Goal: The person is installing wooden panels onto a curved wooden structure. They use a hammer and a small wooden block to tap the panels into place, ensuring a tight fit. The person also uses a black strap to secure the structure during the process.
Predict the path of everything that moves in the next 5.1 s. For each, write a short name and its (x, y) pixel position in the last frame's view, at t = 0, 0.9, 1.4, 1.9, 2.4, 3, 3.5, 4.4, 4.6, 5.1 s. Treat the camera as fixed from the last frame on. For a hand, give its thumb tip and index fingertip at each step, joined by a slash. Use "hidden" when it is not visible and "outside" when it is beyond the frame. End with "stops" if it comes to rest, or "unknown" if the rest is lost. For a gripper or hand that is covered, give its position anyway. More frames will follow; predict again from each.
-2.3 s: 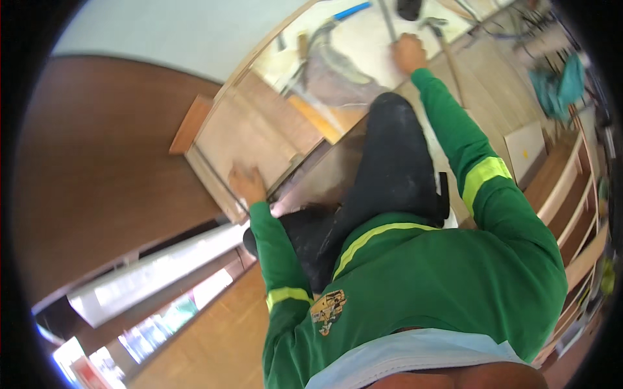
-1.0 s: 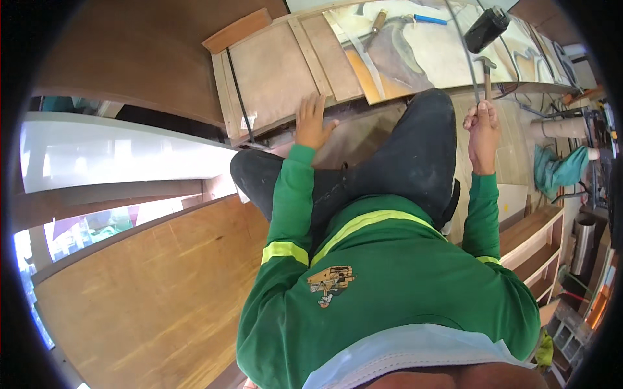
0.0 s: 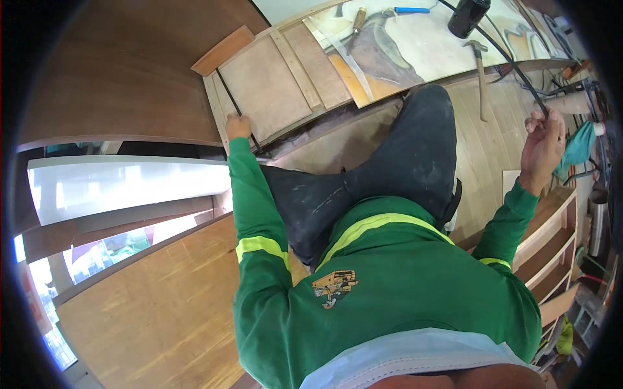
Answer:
reddish-brown wooden block: (223, 51) (232, 54) (365, 57) (421, 48) (419, 42) stops
thin black strip: (498, 47) (444, 34) (406, 8) stops
thin black strip: (236, 107) (243, 100) (243, 100) (232, 98) (321, 35) (398, 52) (410, 55) (392, 60) (396, 61) (401, 58)
left hand: (244, 114)/(235, 114) (218, 67)/(210, 62) (358, 67)/(358, 72) (244, 110)/(230, 112) (324, 81)/(318, 75) (280, 38)/(263, 35) (277, 36)/(259, 34) (350, 101)/(350, 88) (354, 107)/(352, 96) (353, 104)/(356, 104)
right hand: (555, 116)/(545, 106) (463, 74)/(463, 74) (393, 64)/(403, 61) (420, 47)/(426, 48) (414, 49)/(416, 50) (374, 71)/(368, 76) (385, 75)/(377, 79) (400, 62)/(405, 59) (405, 62)/(412, 59) (412, 57)/(416, 58)

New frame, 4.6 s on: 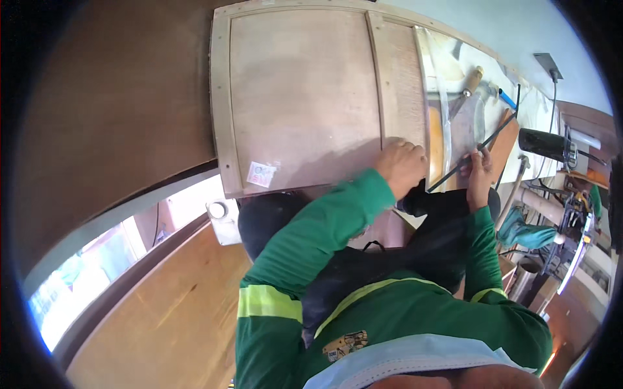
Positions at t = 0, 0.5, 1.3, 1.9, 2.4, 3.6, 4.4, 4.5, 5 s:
reddish-brown wooden block: (503, 146) (503, 146) (503, 146) (503, 146) (503, 146) (380, 49) (416, 80) (441, 111) (437, 114)
claw hammer with wooden handle: (517, 182) (517, 182) (517, 182) (517, 182) (515, 179) (507, 192) (487, 201) (493, 199) (499, 193)
thin black strip: (475, 153) (478, 151) (481, 152) (458, 149) (493, 147) stops
left hand: (417, 182)/(418, 166) (415, 177)/(413, 173) (417, 177)/(415, 170) (401, 183)/(406, 162) (415, 157)/(423, 144) (389, 82)/(337, 45) (396, 94)/(398, 73) (427, 127)/(421, 97) (433, 140)/(409, 94)
right hand: (475, 151)/(476, 145) (482, 150)/(480, 147) (486, 149)/(485, 147) (471, 140)/(473, 139) (503, 180)/(512, 185) (492, 207)/(493, 197) (477, 218)/(485, 205) (481, 215)/(487, 203) (485, 210)/(487, 199)

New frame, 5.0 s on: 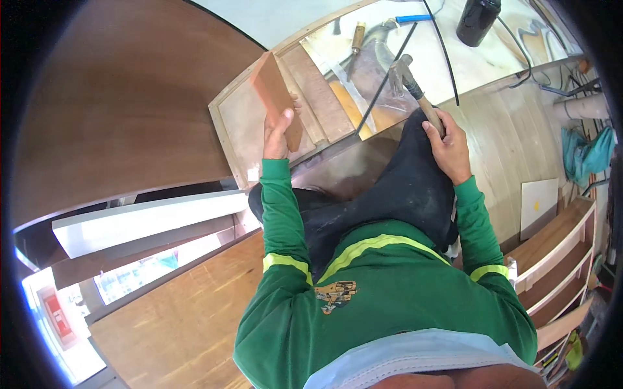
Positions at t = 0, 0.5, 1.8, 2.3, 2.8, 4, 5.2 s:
reddish-brown wooden block: (276, 97) (279, 79) (285, 77) (285, 77) (285, 78) (286, 77) (369, 103)
claw hammer with wooden handle: (420, 97) (409, 103) (327, 110) (328, 101) (331, 110) (329, 92) (398, 85)
left hand: (290, 109)/(286, 93) (292, 72)/(264, 81) (294, 64)/(264, 73) (294, 64)/(263, 71) (296, 64)/(265, 71) (295, 64)/(268, 74) (306, 62)/(289, 61)
right hand: (427, 123)/(431, 112) (423, 127)/(428, 114) (335, 115)/(339, 105) (340, 107)/(343, 97) (340, 113)/(340, 103) (343, 102)/(341, 92) (377, 95)/(378, 95)

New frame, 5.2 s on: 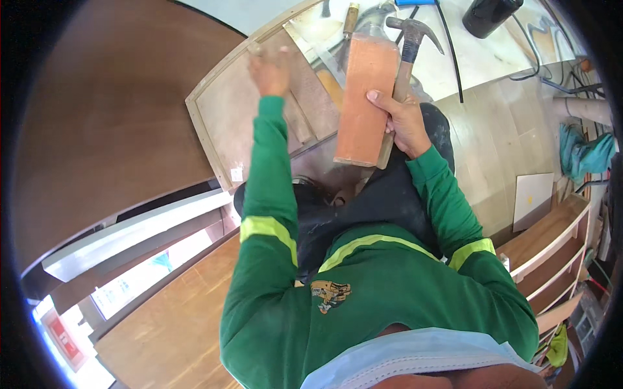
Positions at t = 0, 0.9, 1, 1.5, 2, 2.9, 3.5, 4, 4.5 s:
reddish-brown wooden block: (367, 100) (367, 96) (363, 96) (363, 98) (358, 104) (361, 111) (325, 92) (340, 98) (319, 93)
claw hammer with wooden handle: (403, 83) (403, 77) (398, 76) (399, 77) (391, 77) (380, 85) (350, 31) (288, 20) (358, 3)
left hand: (294, 48)/(275, 46) (269, 29)/(244, 42) (264, 32)/(240, 42) (257, 39)/(247, 40) (251, 35)/(235, 46) (359, 124)/(353, 106) (330, 99)/(327, 97) (341, 101)/(336, 99) (316, 98)/(319, 86)
right hand: (377, 91)/(377, 89) (373, 86)/(370, 86) (371, 88)/(368, 89) (369, 89)/(367, 89) (365, 94)/(366, 96) (370, 97)/(373, 101) (350, 44)/(365, 41) (287, 23)/(295, 8) (356, 19)/(373, 15)

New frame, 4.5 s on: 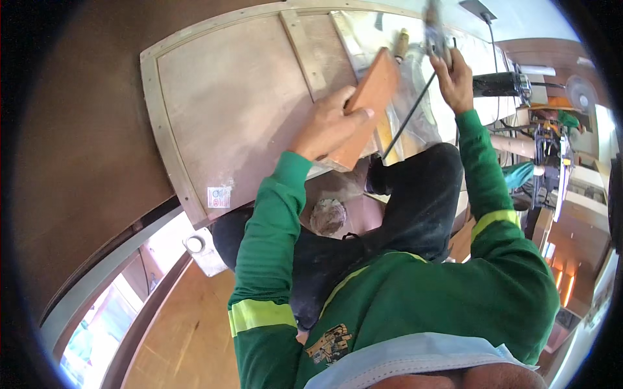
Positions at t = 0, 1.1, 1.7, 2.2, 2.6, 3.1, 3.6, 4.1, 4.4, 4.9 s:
reddish-brown wooden block: (364, 107) (244, 6) (247, 8) (239, 12) (256, 1) (358, 91) (409, 60) (420, 55) (421, 54) (411, 51)
claw hammer with wooden handle: (439, 44) (438, 135) (334, 25) (315, 26) (332, 14) (434, 72) (461, 88) (472, 90) (470, 87) (462, 78)
left hand: (370, 113)/(356, 97) outside (234, 4)/outside (234, 4)/outside (243, 7)/outside (322, 88)/(317, 73) (281, 16)/(246, 12) (272, 11)/(265, 10) (273, 5)/(271, 6) (290, 0)/outside
right hand: (433, 57)/(439, 58) (432, 139)/(443, 140) (347, 31)/(348, 17) (324, 30)/(330, 15) (339, 22)/(350, 11) (415, 94)/(420, 75) (437, 83)/(433, 85) (448, 79)/(444, 84) (446, 77)/(441, 83) (444, 75)/(436, 78)

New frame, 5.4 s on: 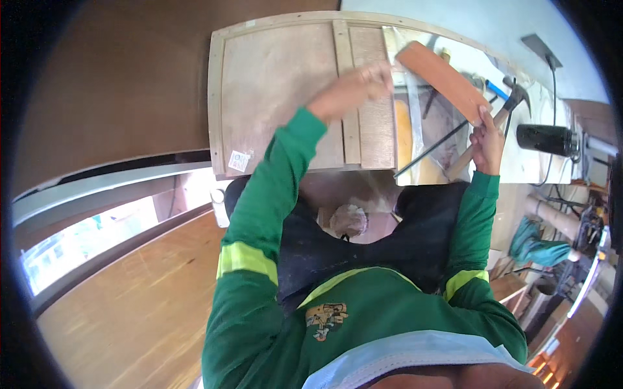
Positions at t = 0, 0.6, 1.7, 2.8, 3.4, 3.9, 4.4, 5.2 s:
reddish-brown wooden block: (445, 81) (420, 67) (403, 79) (403, 79) (403, 79) (403, 79) (403, 79) (405, 71)
claw hammer with wooden handle: (499, 119) (488, 113) (494, 169) (502, 182) (505, 181) (503, 182) (503, 179) (491, 152)
left hand: (388, 87)/(392, 72) (345, 194)/(359, 160) (306, 54)/(299, 42) (323, 8)/(302, 10) (326, 11)/(306, 10) (323, 11)/(304, 9) (320, 10)/(305, 10) (362, 67)/(363, 54)
right hand: (484, 107)/(484, 117) (479, 115)/(481, 127) (497, 158)/(485, 156) (490, 183)/(477, 178) (491, 182)/(479, 177) (491, 182)/(479, 178) (492, 180)/(482, 175) (481, 152)/(475, 152)

